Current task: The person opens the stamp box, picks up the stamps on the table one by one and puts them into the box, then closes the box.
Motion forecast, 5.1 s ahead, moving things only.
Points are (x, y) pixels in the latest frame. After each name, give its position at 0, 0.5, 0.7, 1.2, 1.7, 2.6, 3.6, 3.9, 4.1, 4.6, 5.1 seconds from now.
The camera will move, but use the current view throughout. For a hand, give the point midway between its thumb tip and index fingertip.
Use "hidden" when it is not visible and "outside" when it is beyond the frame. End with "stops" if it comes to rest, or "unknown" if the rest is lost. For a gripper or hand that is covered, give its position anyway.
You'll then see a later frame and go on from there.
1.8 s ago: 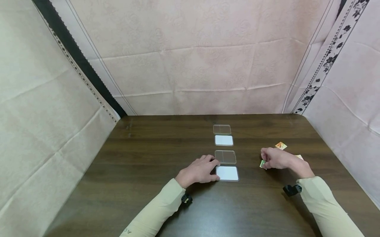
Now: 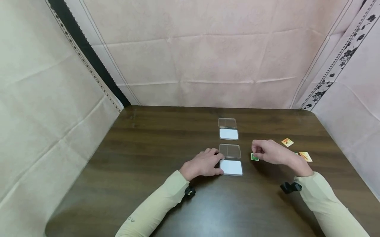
green postage stamp: (255, 157) (246, 157) (244, 157) (236, 161) (232, 165) (227, 167) stops
right hand: (254, 155) (245, 155) (241, 155) (236, 159) (231, 162) (225, 166) (224, 165) (224, 165) (225, 164) (230, 161) (239, 158)

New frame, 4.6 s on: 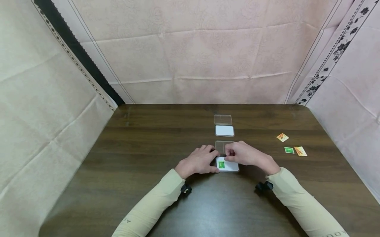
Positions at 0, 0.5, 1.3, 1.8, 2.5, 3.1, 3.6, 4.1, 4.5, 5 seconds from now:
right hand: (225, 159) (235, 155) (263, 144) (272, 143) (280, 144) (285, 145) (286, 146) unknown

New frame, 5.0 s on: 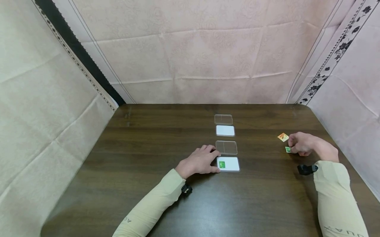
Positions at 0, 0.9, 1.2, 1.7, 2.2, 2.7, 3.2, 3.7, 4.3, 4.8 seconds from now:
green postage stamp: (289, 150) (289, 150) (289, 150) (289, 151) (290, 150) (288, 147) (282, 148) (277, 148) (270, 149) (264, 150)

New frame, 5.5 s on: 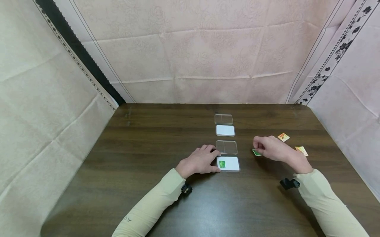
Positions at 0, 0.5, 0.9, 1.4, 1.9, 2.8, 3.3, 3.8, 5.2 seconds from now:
green postage stamp: (257, 152) (251, 155) (246, 158) (241, 161) (235, 163) stops
right hand: (256, 150) (249, 154) (244, 157) (240, 159) (234, 162) (234, 162) (233, 161) (234, 162) (245, 154)

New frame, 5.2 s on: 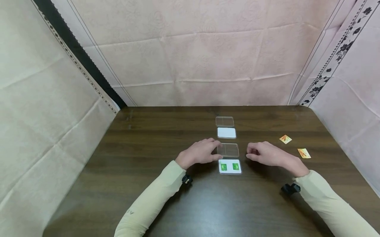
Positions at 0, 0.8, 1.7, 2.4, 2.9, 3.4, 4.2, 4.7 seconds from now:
left hand: (220, 152) (223, 140) (222, 131) (223, 132) (221, 131) stops
right hand: (247, 157) (257, 139) (268, 134) (272, 134) (275, 133) (280, 134) (285, 137) (286, 139)

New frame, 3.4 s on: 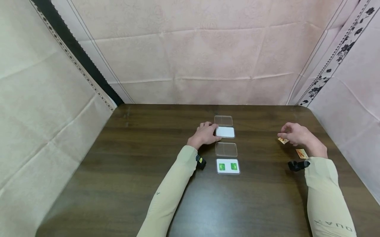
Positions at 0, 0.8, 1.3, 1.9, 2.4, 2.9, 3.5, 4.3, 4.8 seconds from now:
orange postage stamp: (283, 140) (283, 139) (283, 139) (283, 139) (283, 139) (282, 138) (283, 138) (278, 138) (277, 136)

